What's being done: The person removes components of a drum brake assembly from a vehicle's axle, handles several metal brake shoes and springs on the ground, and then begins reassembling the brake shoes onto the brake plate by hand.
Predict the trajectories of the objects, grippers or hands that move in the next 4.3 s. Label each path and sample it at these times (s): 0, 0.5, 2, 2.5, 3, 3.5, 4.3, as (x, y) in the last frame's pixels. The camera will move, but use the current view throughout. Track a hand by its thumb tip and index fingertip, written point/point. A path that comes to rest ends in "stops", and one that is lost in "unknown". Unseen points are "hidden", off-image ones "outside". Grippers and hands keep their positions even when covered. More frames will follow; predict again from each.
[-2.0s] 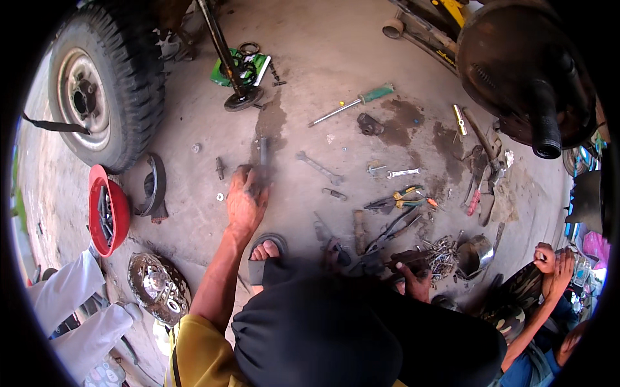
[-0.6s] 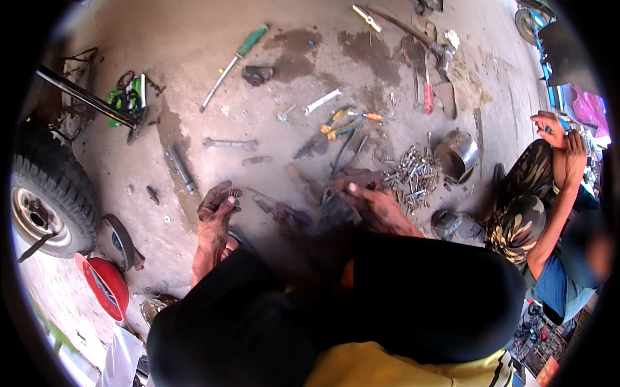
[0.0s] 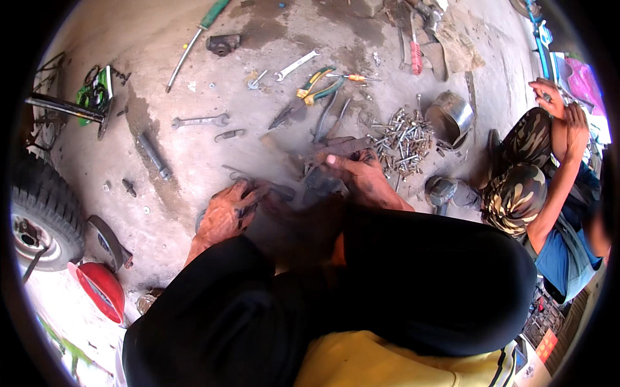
curved reddish brake shoe: (276, 203) (280, 210) (203, 164) (191, 163) (192, 162) (180, 148) (143, 57)
small round metal piston: hidden hidden (203, 215) (213, 217) hidden hidden (205, 148)
left hand: (249, 210)/(262, 192) (247, 222)/(253, 208) (197, 204)/(205, 205) (205, 213)/(206, 199) (178, 189)/(182, 184) (178, 146)/(171, 145) (218, 150)/(218, 138)
right hand: (331, 159)/(328, 149) (339, 155)/(337, 145) (343, 153)/(342, 144) (346, 152)/(346, 143) (343, 155)/(340, 145) (342, 157)/(339, 150) (346, 152)/(346, 145)

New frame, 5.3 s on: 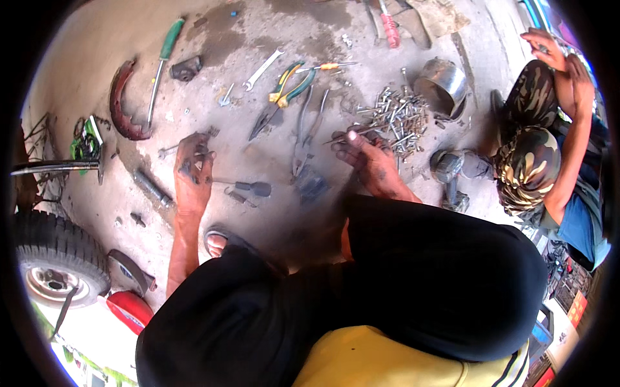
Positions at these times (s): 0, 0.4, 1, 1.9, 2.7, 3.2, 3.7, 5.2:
flat metal strut bar: (356, 134) (365, 133) (377, 135) (358, 143) (330, 102) (315, 110) (288, 31) hidden
dark blocky metal part: (310, 186) (310, 186) (291, 198) (245, 246) stops
left hand: (212, 156)/(210, 141) (250, 208)/(255, 190) (278, 214)/(285, 179) (292, 231)/(299, 222) (264, 150)/(251, 122) (261, 148)/(250, 120) (201, 122)/(196, 96) unknown
right hand: (351, 135)/(349, 134) (359, 135)/(357, 132) (374, 136)/(371, 132) (349, 149)/(345, 142) (314, 128)/(308, 99) (295, 142)/(290, 120) (252, 78)/(253, 47) unknown

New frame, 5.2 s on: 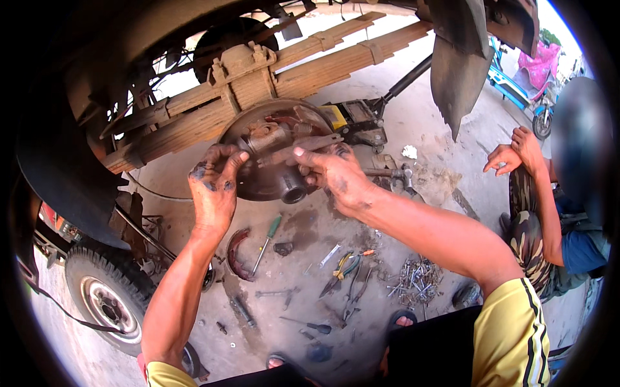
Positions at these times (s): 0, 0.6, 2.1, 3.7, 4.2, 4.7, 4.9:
flat metal strut bar: (298, 150) (300, 155) (322, 265) (313, 251) stops
left hand: (244, 155)/(239, 154) (241, 158)/(239, 152) (224, 265)/(219, 262) (294, 266)/(295, 261) (287, 270)/(290, 264) (241, 271)/(240, 265) (228, 267)/(225, 260)
right hand: (293, 151)/(293, 153) (298, 158)/(296, 159) (320, 264)/(322, 264) (330, 246)/(329, 244) (331, 247)/(330, 247) (310, 287)/(312, 281) (309, 295)/(305, 288)

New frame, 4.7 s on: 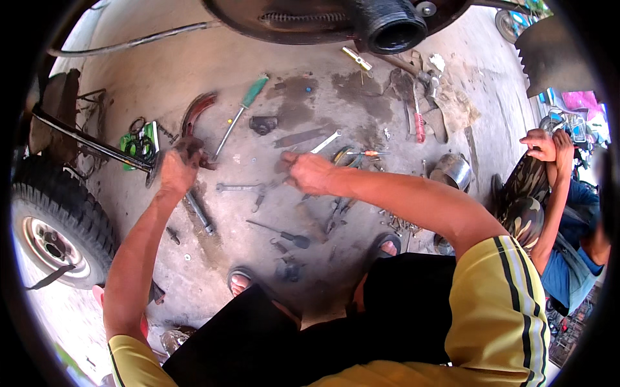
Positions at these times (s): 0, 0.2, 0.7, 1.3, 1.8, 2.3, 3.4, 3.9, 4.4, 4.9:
curved reddish brake shoe: (190, 124) (190, 124) (189, 129) (179, 155) (171, 179) (149, 52) (188, 76) (214, 124) (213, 138) (213, 138)
brake return spring: (259, 200) (259, 200) (257, 182) (255, 146) (273, 129) (348, 5) hidden hidden hidden outside
left hand: (199, 153)/(198, 145) (182, 149)/(179, 139) (193, 133)/(178, 126) (178, 157)/(170, 138) (170, 181)/(176, 133) (151, 58)/(157, 36) (181, 82)/(181, 60) (212, 132)/(201, 127) outside outside
right hand: (289, 182)/(292, 174) (286, 192)/(280, 181) (264, 211)/(258, 204) (257, 148)/(256, 139) (301, 145)/(283, 127) (374, 52)/(354, 13) outside outside outside unknown

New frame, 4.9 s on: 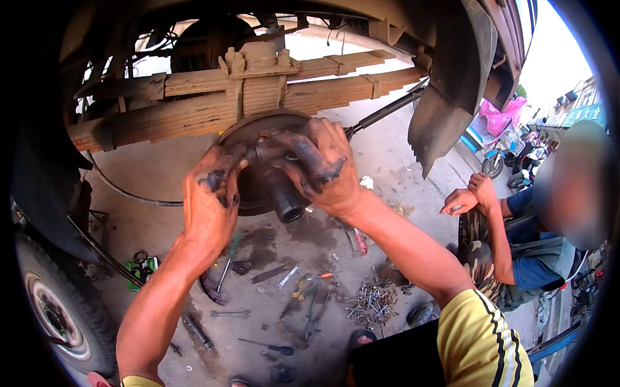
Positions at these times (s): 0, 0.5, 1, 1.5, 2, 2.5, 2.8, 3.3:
left hand: (236, 164)/(242, 152) (233, 161)/(232, 153) (228, 161)/(225, 153) (228, 164)/(222, 155) (226, 167)/(219, 156) (228, 164)/(224, 153) (233, 157)/(234, 154) (235, 154)/(237, 158)
right hand: (286, 166)/(280, 137) (308, 162)/(314, 129) (302, 162)/(312, 130) (307, 159)/(313, 128) (303, 162)/(310, 131) (307, 162)/(314, 129) (298, 189)/(297, 165) (274, 203)/(258, 177)

